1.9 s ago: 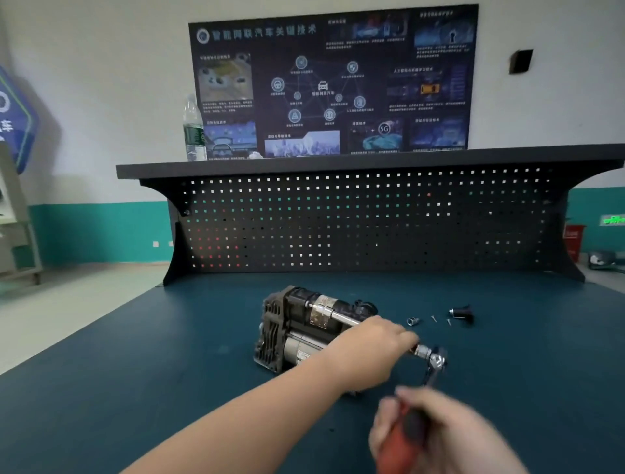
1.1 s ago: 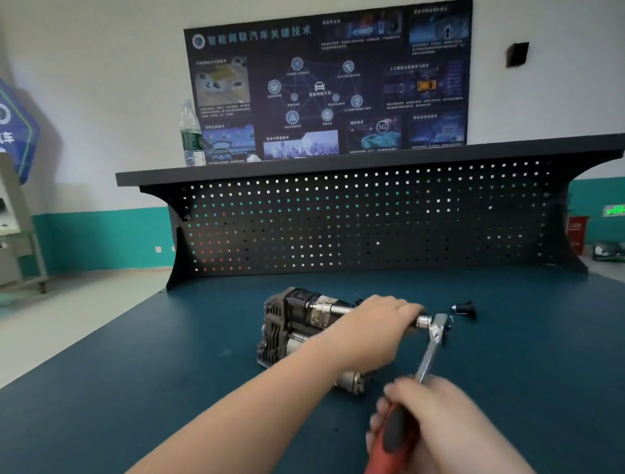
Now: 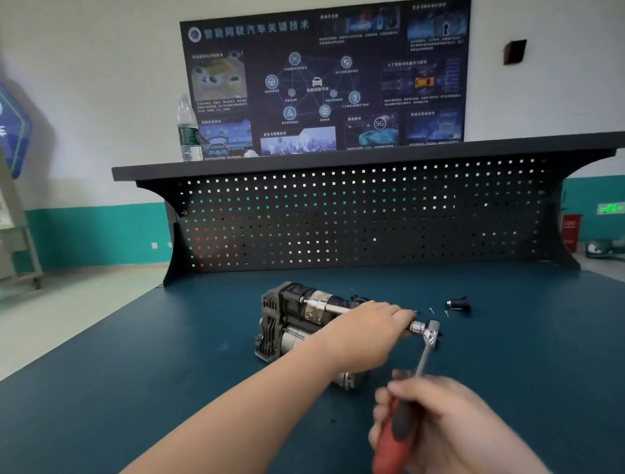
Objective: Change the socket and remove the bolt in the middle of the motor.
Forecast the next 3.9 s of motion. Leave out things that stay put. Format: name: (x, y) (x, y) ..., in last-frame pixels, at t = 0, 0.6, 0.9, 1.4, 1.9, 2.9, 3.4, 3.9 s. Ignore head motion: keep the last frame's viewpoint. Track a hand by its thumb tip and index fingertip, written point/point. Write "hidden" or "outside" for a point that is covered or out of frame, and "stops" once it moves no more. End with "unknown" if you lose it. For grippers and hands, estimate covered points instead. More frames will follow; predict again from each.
red-handled ratchet wrench: (410, 396) (414, 402) (425, 375) (406, 390) (394, 434) (450, 392) (461, 372) (477, 353)
chrome extension bar with bit: (346, 312) (335, 305) (343, 321) (346, 321) (337, 316) (373, 318) (349, 305) (349, 313)
silver compressor motor with yellow label: (298, 342) (298, 342) (298, 342) (298, 342) (298, 342) (310, 354) (297, 350) (297, 350)
left hand: (395, 326)/(409, 309) (394, 311)/(400, 309) (385, 354)/(398, 342) (378, 361)/(385, 359) (394, 337)/(394, 337) (284, 281)/(287, 307) (408, 304)/(410, 299) (396, 321)/(410, 315)
right hand: (368, 403)/(372, 376) (391, 383)/(395, 375) (394, 371)/(390, 338) (384, 358)/(382, 347) (381, 425)/(378, 401) (417, 370)/(423, 368) (438, 338)/(435, 354) (435, 378)/(434, 350)

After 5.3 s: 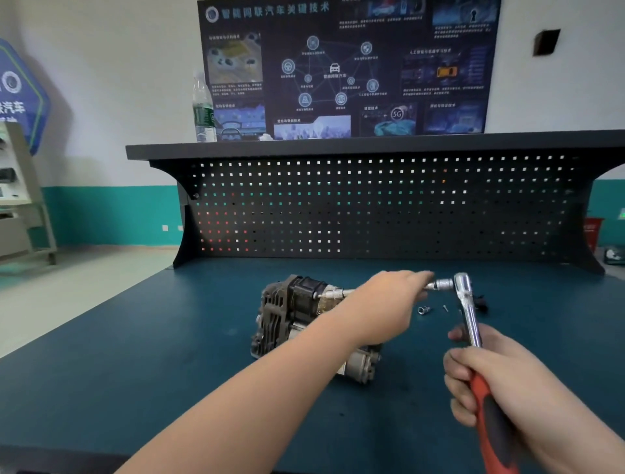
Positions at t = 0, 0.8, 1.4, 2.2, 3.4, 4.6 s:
red-handled ratchet wrench: (480, 376) (466, 393) (467, 379) (472, 355) (430, 378) (424, 378)
chrome extension bar with bit: (352, 293) (351, 299) (345, 292) (360, 308) (354, 284) (400, 327)
left hand: (416, 290)/(430, 271) (409, 301)/(415, 298) (416, 284)/(417, 282) (410, 335)/(422, 330) (416, 287)/(411, 295) (311, 297)/(318, 289)
right hand: (445, 356)/(443, 337) (430, 371)/(435, 351) (433, 366)/(434, 344) (437, 336)/(425, 308) (415, 362)/(412, 342) (439, 321)/(434, 341)

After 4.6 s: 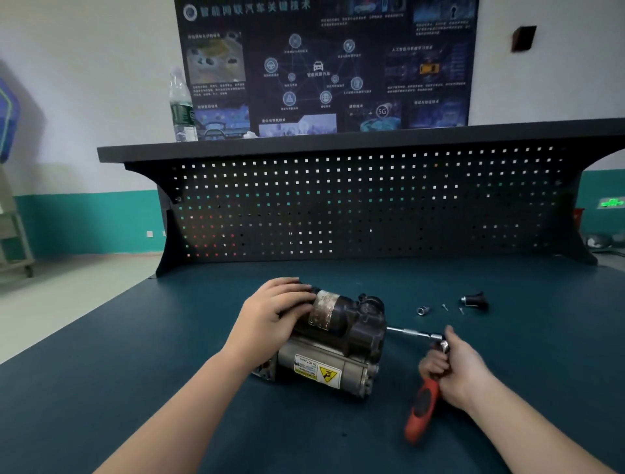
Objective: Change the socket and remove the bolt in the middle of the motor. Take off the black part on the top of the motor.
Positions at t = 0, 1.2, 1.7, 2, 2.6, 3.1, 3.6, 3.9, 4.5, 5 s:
red-handled ratchet wrench: (431, 386) (412, 393) stops
chrome extension bar with bit: (400, 330) hidden hidden hidden hidden hidden (369, 334) stops
silver compressor motor with yellow label: (308, 360) (311, 353) (311, 353) (312, 353) (308, 356) (317, 354) (318, 351) (320, 350) (311, 350) (307, 355)
black cylindrical housing with worn label: (338, 318) (352, 308) (350, 310) (352, 312) (339, 313) (347, 312) (355, 319) stops
long steel bolt: hidden (330, 295) (330, 295) (330, 295) (327, 298) (335, 301) (448, 298) (460, 316) stops
left hand: (306, 306)/(313, 296) (324, 304)/(305, 282) (326, 299)/(308, 277) (321, 298)/(307, 285) (316, 299)/(302, 285) (317, 297)/(306, 286) (317, 298)/(307, 288) (316, 299)/(305, 289) (287, 306)/(288, 271) (302, 309)/(307, 293)
right hand: (443, 323)/(439, 346) (363, 330)/(372, 304) (360, 331)/(370, 304) (361, 325)/(368, 298) (330, 303)/(330, 294) (328, 316)/(338, 292) (451, 298)/(453, 305) (463, 320)/(469, 324) (329, 336)/(343, 309) (329, 337)/(336, 307)

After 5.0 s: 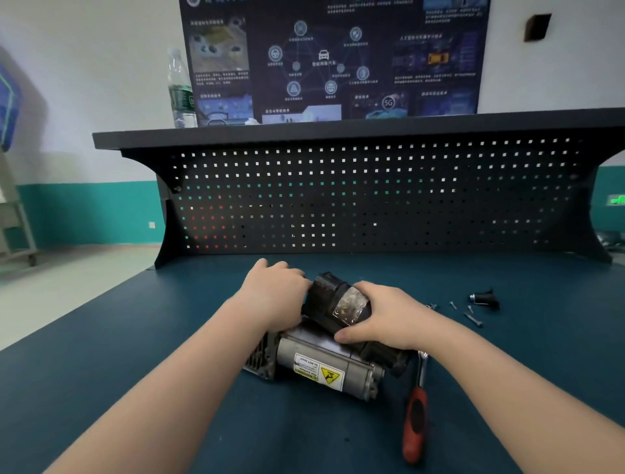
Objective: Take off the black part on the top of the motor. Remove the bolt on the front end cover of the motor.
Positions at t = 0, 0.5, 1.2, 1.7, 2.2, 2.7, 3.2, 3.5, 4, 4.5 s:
red-handled ratchet wrench: (418, 393) (418, 393) (418, 393) (418, 393) (418, 393) (418, 393) (418, 393) (418, 393) (420, 393) (508, 362)
chrome extension bar with bit: (374, 333) (374, 333) (374, 333) (374, 333) (374, 333) (374, 333) (374, 333) (382, 335) (393, 339) (458, 287)
silver compressor motor with yellow label: (308, 356) (311, 352) (311, 348) (313, 353) (315, 355) (317, 355) (311, 350) (308, 347) (307, 340) (307, 340)
black cylindrical housing with worn label: (357, 315) (436, 255) (412, 278) stops
wire coil spring: hidden (329, 322) (329, 322) (325, 318) (408, 295) stops
left hand: (303, 306)/(309, 288) (299, 286)/(312, 298) (302, 289)/(312, 301) (300, 289)/(309, 303) (301, 289)/(307, 298) (301, 286)/(305, 290) (261, 236)/(265, 246) (287, 332)/(268, 297) (312, 311)/(311, 291) (444, 296)/(441, 298)
right hand: (332, 337)/(340, 304) (420, 249)/(424, 257) (406, 286)/(399, 255) (326, 322)/(316, 307) (399, 293)/(413, 292) (407, 352)/(443, 368) (351, 347)/(374, 306) (343, 369)/(353, 300) (416, 346)/(425, 357) (466, 288)/(478, 311)

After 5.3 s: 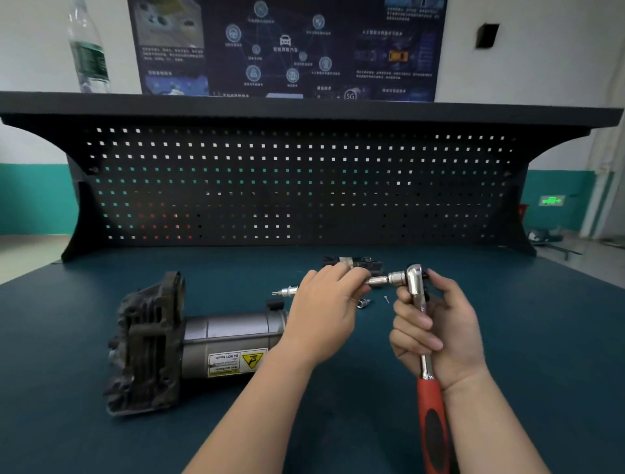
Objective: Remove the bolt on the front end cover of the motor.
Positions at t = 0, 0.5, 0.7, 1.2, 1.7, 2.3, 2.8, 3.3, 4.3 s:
red-handled ratchet wrench: (428, 379) (470, 336) (475, 341) (467, 341) (482, 335) (451, 351) (446, 364) (437, 365) (424, 368)
chrome extension bar with bit: (342, 285) (324, 290) (360, 313) (378, 313) (411, 322) (401, 318) stops
short chrome bit socket: (363, 303) (363, 303) hidden hidden hidden (371, 300) (381, 278) (386, 279) (384, 285)
left hand: (362, 281)/(361, 283) (349, 283)/(349, 283) (379, 312)/(378, 315) (373, 321)/(388, 314) (402, 319)/(416, 313) (361, 300)/(362, 296) (372, 278)/(388, 278) (376, 277)/(396, 282) (388, 277)/(379, 291)
right hand: (425, 270)/(406, 298) (463, 263)/(459, 272) (462, 282)/(463, 288) (460, 293)/(465, 298) (478, 290)/(485, 294) (448, 305)/(444, 310) (405, 284)/(404, 308) (414, 270)/(404, 300) (402, 275)/(394, 314)

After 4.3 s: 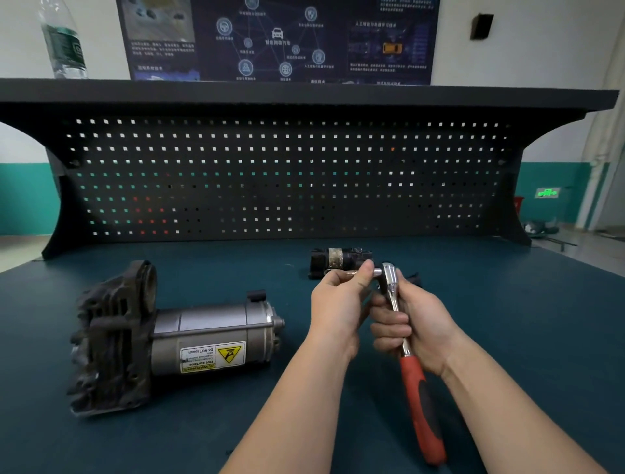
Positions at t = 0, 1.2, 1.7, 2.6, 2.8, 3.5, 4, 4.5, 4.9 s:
red-handled ratchet wrench: (409, 359) (383, 385) (395, 367) (393, 359) (403, 314) (346, 252) (389, 339) (357, 426) (315, 410)
silver compressor motor with yellow label: (176, 340) (176, 340) (192, 340) (251, 328) (259, 308) (267, 299) (288, 317) (263, 333) (243, 336)
short chrome bit socket: (369, 272) (323, 339) (356, 297) (385, 273) (389, 214) (301, 146) (369, 217) (331, 287) (286, 285)
left hand: (374, 264)/(364, 279) (180, 317)/(164, 279) (269, 363)/(260, 290) (335, 350)/(329, 259) (342, 305)/(325, 223) (337, 254)/(218, 209) (371, 306)/(295, 232) (304, 380)/(263, 275) (274, 382)/(250, 294)
right hand: (389, 262)/(380, 302) (333, 345)/(341, 333) (368, 314)/(367, 316) (359, 284)/(353, 297) (363, 237)/(344, 248) (307, 160)/(304, 162) (344, 245)/(353, 231) (303, 310)/(323, 311) (262, 300)/(281, 302)

